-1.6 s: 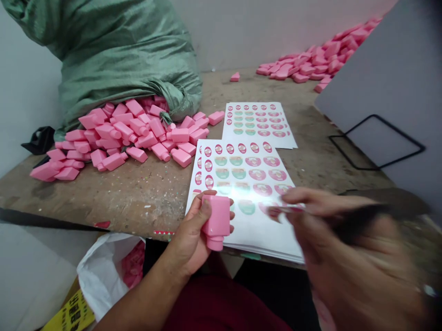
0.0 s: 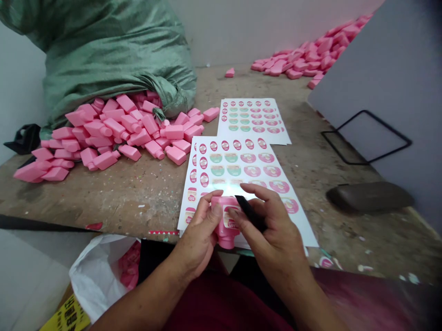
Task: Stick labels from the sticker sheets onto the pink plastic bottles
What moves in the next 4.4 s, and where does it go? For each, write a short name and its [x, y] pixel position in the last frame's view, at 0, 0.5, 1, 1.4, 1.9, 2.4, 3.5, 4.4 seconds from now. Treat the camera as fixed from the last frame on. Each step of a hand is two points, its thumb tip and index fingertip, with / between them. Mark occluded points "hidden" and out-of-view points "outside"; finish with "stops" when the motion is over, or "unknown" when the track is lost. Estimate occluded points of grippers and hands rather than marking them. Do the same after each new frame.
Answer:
black tweezers: [249, 212] [248, 213] [249, 202] [243, 213] [255, 224] [252, 224] [253, 223] [256, 228]
pink plastic bottle: [227, 221] [221, 220] [219, 226] [211, 225] [212, 223] [214, 220] [218, 219] [226, 232]
pink and cream label: [231, 217] [225, 215] [220, 218] [214, 220] [217, 222] [222, 222] [228, 223] [230, 227]
left hand: [220, 202]/[223, 193] [234, 218]/[217, 194] [235, 222]/[221, 203] [226, 226]/[211, 197] [227, 226]/[211, 197] [228, 228]/[214, 198] [228, 223]/[217, 197] [247, 237]/[228, 203]
right hand: [235, 209]/[239, 188] [240, 203]/[239, 184] [230, 202]/[230, 206] [239, 213]/[231, 210] [241, 217]/[236, 217] [235, 217]/[239, 220] [236, 219]/[235, 222] [243, 222]/[244, 231]

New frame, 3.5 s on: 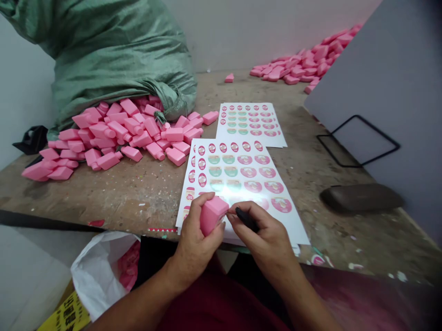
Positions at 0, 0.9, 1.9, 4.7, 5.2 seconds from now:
pink plastic bottle: [213, 215] [221, 227] [217, 226] hidden hidden
left hand: [223, 219]/[213, 195] [239, 231]/[224, 201] [233, 229]/[221, 202] [101, 160]/[99, 161] [132, 174]/[136, 166]
right hand: [230, 215]/[229, 219] [236, 218]/[236, 226] [228, 213]/[229, 222] unknown

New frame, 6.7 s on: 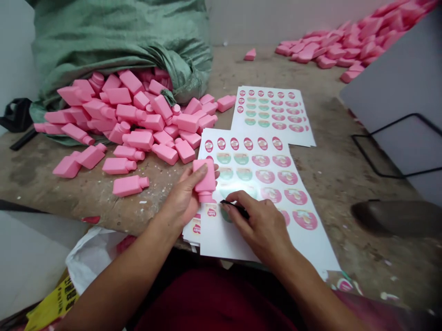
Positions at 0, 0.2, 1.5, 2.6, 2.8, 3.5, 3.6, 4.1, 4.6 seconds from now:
black tweezers: [238, 209] [233, 206] [232, 205] [269, 210] [271, 211] [265, 211] [275, 200] [267, 223] [263, 226]
pink plastic bottle: [204, 179] [203, 179] [201, 179] [224, 216] [226, 216] [227, 217] [229, 221] stops
pink and cream label: [212, 210] [212, 210] [212, 210] [229, 217] [230, 218] [228, 213] [228, 214] [225, 215] [231, 218]
left hand: [205, 166]/[208, 161] [202, 165]/[207, 162] [202, 163]/[206, 161] [208, 181]/[224, 183] [216, 186]/[225, 184] [239, 212]/[224, 187] [244, 219]/[226, 192] [244, 223]/[217, 190] [244, 231]/[222, 189]
right hand: [227, 204]/[226, 205] [226, 200]/[225, 204] [224, 200]/[227, 203] [239, 203]/[242, 213] [240, 204]/[245, 215] [242, 199]/[244, 204] [253, 193]/[252, 196] [251, 216]/[244, 213] [236, 224]/[237, 220]

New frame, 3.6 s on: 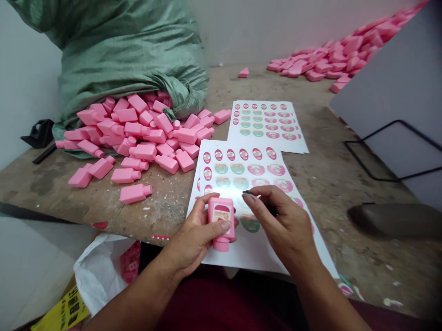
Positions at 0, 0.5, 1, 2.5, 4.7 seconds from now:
black tweezers: [262, 202] [255, 223] [252, 226] [259, 218] [261, 208]
pink and cream label: [222, 216] [218, 217] [225, 220] [234, 225] hidden
left hand: [233, 219]/[220, 196] [233, 222]/[212, 195] [234, 230]/[217, 194] [215, 202]/[222, 196] [139, 204]/[134, 186]
right hand: [242, 196]/[244, 200] [241, 217]/[236, 215] [228, 224]/[230, 221] [238, 215]/[243, 195] [257, 213]/[253, 212]

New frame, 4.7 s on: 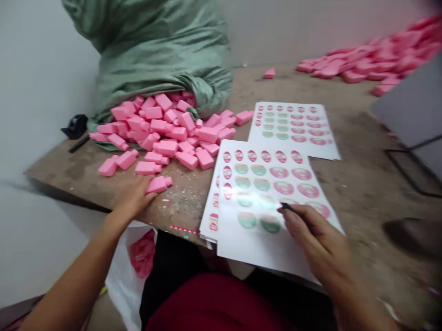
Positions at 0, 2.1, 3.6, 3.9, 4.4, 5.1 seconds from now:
black tweezers: [289, 210] [290, 139] [281, 241] stops
pink plastic bottle: [158, 185] [189, 203] [248, 209] [247, 210] [245, 208] [243, 207]
sticker sheet: [273, 200] [292, 122] [297, 128] stops
left hand: [165, 194]/[161, 178] [180, 193]/[180, 187] [251, 206]/[242, 194] [253, 207]/[242, 196] [250, 206]/[240, 193] [248, 203]/[238, 190]
right hand: [284, 214]/[278, 214] [285, 137]/[286, 130] [271, 231]/[270, 235] stops

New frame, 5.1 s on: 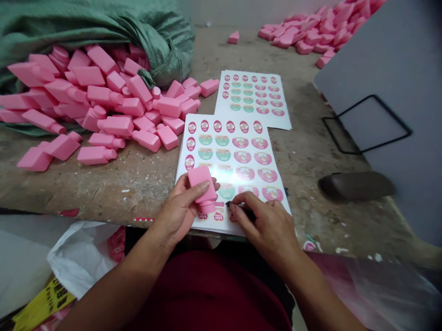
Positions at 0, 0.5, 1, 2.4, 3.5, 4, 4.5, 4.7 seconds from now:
black tweezers: [243, 211] [261, 205] [262, 203] hidden [227, 207] stops
pink plastic bottle: [202, 187] [197, 187] [217, 206] hidden hidden hidden hidden hidden
pink plastic bottle: [146, 140] [146, 140] [146, 140] [146, 140] [193, 184] stops
pink and cream label: [219, 213] [228, 211] [223, 210] hidden hidden hidden hidden hidden
left hand: [209, 181]/[201, 168] [206, 180]/[199, 169] [208, 175]/[217, 174] [119, 179]/[130, 162] [198, 171]/[191, 168] stops
right hand: [233, 205]/[232, 206] [232, 198]/[245, 211] [230, 196]/[235, 207] unknown

